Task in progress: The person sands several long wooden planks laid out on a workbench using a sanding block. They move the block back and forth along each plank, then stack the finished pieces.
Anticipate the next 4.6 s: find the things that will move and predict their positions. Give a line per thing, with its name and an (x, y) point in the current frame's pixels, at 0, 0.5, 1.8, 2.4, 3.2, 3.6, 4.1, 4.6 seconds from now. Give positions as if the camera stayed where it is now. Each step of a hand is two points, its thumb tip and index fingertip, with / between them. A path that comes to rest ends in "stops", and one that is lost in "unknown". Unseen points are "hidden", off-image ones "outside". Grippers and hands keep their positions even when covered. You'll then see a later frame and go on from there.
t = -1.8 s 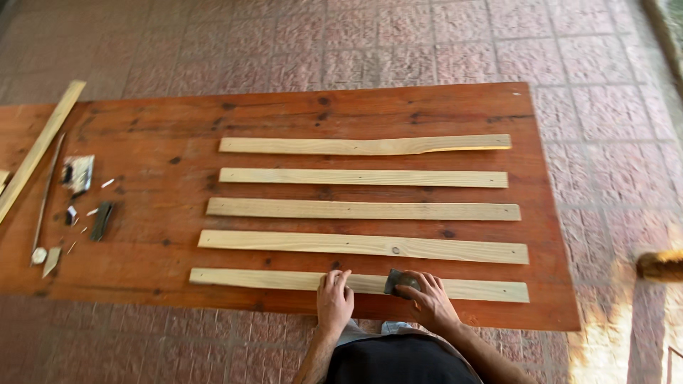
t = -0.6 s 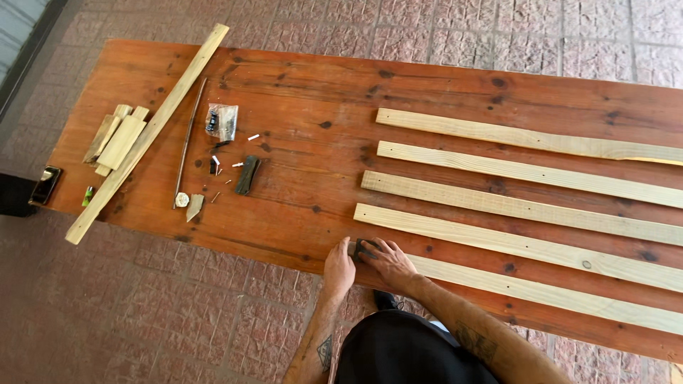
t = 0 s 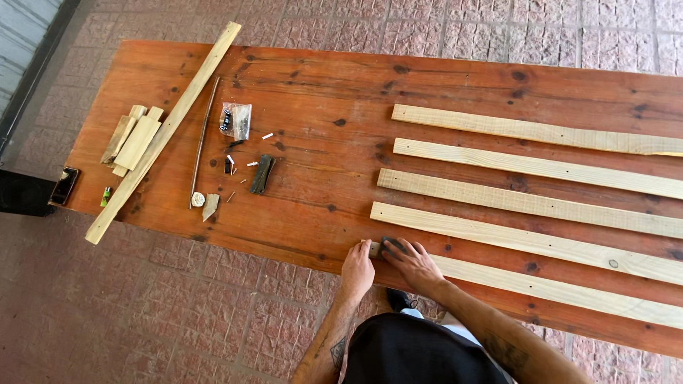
dark sanding block: (391, 247) (410, 255) (448, 265) (459, 273) (465, 272) (497, 284) (512, 293) (527, 295)
long pale wooden plank: (530, 286) (530, 286) (528, 286) (526, 286) (528, 286) (544, 289) stops
left hand: (365, 256)/(370, 239) (370, 260)/(375, 248) (381, 271)/(385, 248) (384, 274)/(391, 249) (414, 283)/(425, 263) (423, 282)/(433, 261) (434, 282)/(441, 260) (448, 291)/(456, 268)
right hand: (400, 267)/(384, 257) (414, 278)/(400, 263) (442, 282)/(424, 266) (456, 290)/(433, 273) (459, 291)/(441, 270) (498, 304)/(472, 277) (510, 310)/(486, 286) (522, 314)/(500, 294)

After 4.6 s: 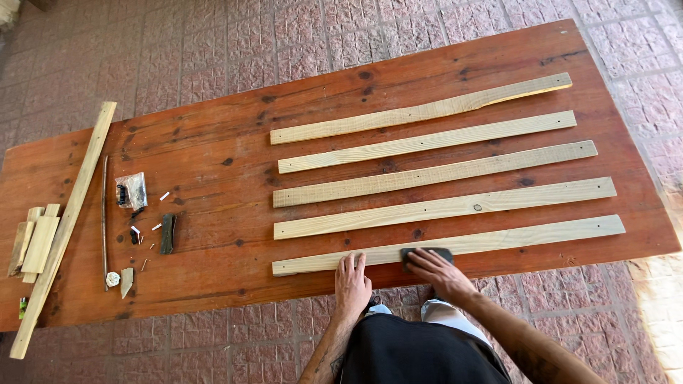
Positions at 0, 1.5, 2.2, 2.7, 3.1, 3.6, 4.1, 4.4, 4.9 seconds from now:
dark sanding block: (426, 257) (470, 242) (490, 237) (526, 242) (505, 245) (526, 235) (567, 233) (543, 243) (568, 231)
left hand: (365, 279)/(365, 255) (405, 274)/(410, 252) (422, 271)/(423, 251) (433, 269)/(437, 246) (455, 270)/(461, 248) (471, 265)/(478, 244) (485, 262)/(492, 245) (491, 262)/(499, 243) (492, 262)/(498, 244)
right hand: (427, 275)/(405, 265) (470, 261)/(446, 245) (488, 256)/(467, 240) (522, 259)/(499, 243) (502, 261)/(482, 246) (518, 249)/(503, 232) (553, 250)/(540, 228) (537, 259)/(519, 239) (558, 245)/(546, 223)

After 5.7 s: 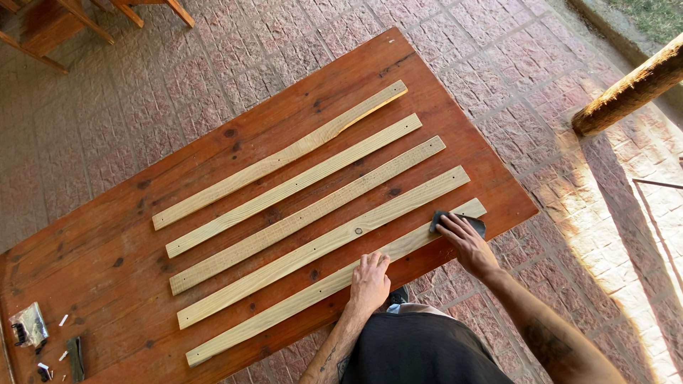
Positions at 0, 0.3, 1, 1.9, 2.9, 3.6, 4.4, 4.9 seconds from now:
dark sanding block: (458, 225) (482, 215) (483, 212) (503, 185) (398, 247) (253, 313) (132, 356) (107, 364)
long pale wooden plank: (339, 281) (338, 281) (338, 280) (338, 280) (335, 281) (323, 289) (202, 352) (202, 352)
left hand: (386, 278)/(388, 258) (385, 278)/(387, 258) (386, 278)/(388, 259) (385, 277)/(388, 256) (364, 282)/(363, 264) (241, 343)/(231, 328) outside (169, 378)/(157, 364)
right hand: (453, 238)/(436, 224) (477, 229)/(460, 214) (480, 228)/(465, 211) (503, 205)/(498, 182) (414, 259)/(393, 250) (280, 312)/(255, 312) (151, 355)/(123, 372) (179, 359)/(159, 360)

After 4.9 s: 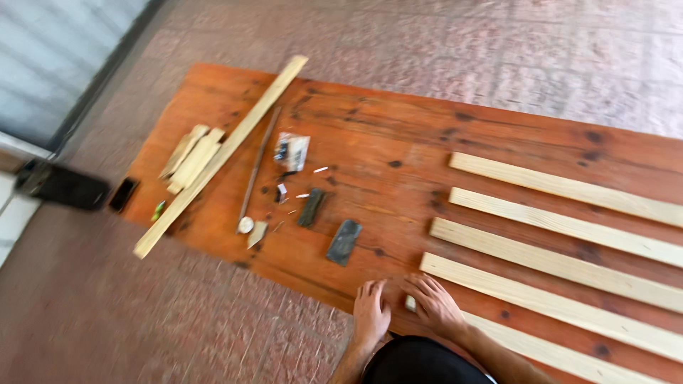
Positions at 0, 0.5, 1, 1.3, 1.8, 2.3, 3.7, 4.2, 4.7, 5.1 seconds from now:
long pale wooden plank: (528, 346) (626, 382) (623, 381) (621, 379) (652, 341) (640, 333) (640, 286) (631, 283) (655, 244) (643, 237)
long wooden plank with a round knot: (555, 307) (555, 307) (555, 307) (555, 307) (555, 307) (570, 327) hidden hidden hidden hidden
long rough darker wooden plank: (560, 265) (560, 265) (560, 265) (560, 265) (560, 265) (560, 265) (571, 290) hidden hidden hidden
long pale wooden plank: (576, 228) (576, 228) (576, 228) (576, 228) (576, 228) (576, 228) (576, 228) (576, 228) (576, 228) (581, 252)
left hand: (384, 301)/(383, 280) (505, 341)/(516, 322) (509, 348)/(527, 325) (494, 340)/(511, 319) (519, 312)/(536, 294) (519, 305)/(534, 292) (518, 266)/(534, 248) (511, 265)/(531, 246) (525, 230)/(542, 212) (524, 222)/(540, 207)
right hand: (413, 299)/(398, 284) (598, 380)/(590, 355) outside/(664, 378) outside/(653, 372) outside outside outside/(680, 290) (670, 322)/(663, 286) outside (682, 276)/(679, 241)

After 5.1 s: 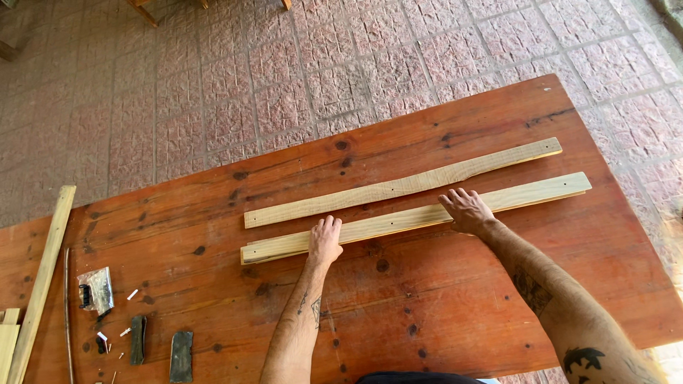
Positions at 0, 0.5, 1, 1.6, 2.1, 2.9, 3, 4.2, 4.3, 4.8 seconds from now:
long pale wooden plank: (403, 220) (406, 221) (404, 182) (401, 181) (399, 187) (434, 294) (429, 297) (221, 279) stops
left hand: (333, 243)/(338, 224) (332, 246)/(338, 223) (332, 213)/(334, 190) (331, 208)/(334, 188) (330, 212)/(332, 191) (368, 355)/(361, 324) (370, 364)/(360, 333) (242, 345)/(217, 341) stops
right hand: (455, 225)/(441, 198) (456, 225)/(438, 201) (454, 185)/(443, 164) (449, 183)/(437, 165) (445, 187)/(431, 168) (483, 275)/(454, 253) (479, 273)/(448, 253) (223, 225)/(203, 240) (221, 226)/(203, 240) (233, 230)/(209, 244)

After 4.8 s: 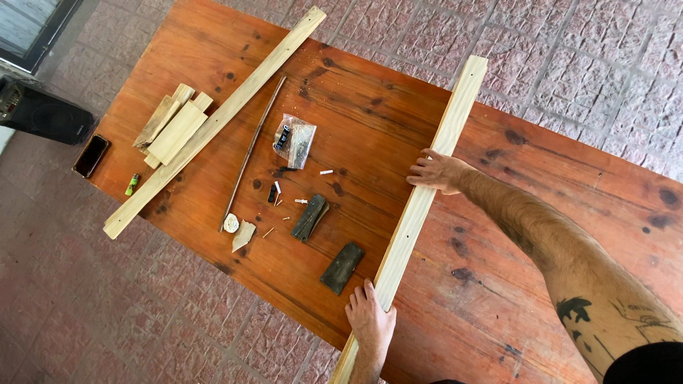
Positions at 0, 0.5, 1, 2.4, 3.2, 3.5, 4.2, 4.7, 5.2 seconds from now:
long pale wooden plank: (408, 231) (396, 240) (396, 240) (396, 240) (396, 240) (396, 240) (396, 240) (399, 233) (398, 234)
left hand: (390, 304)/(366, 280) (399, 304)/(385, 277) outside outside/(669, 363) outside outside outside (389, 297)/(370, 278) (387, 297)/(371, 278)
right hand: (440, 186)/(408, 181) (431, 232)/(406, 203) outside outside outside outside outside/(545, 382) (428, 221)/(410, 206) (415, 218)/(397, 212)

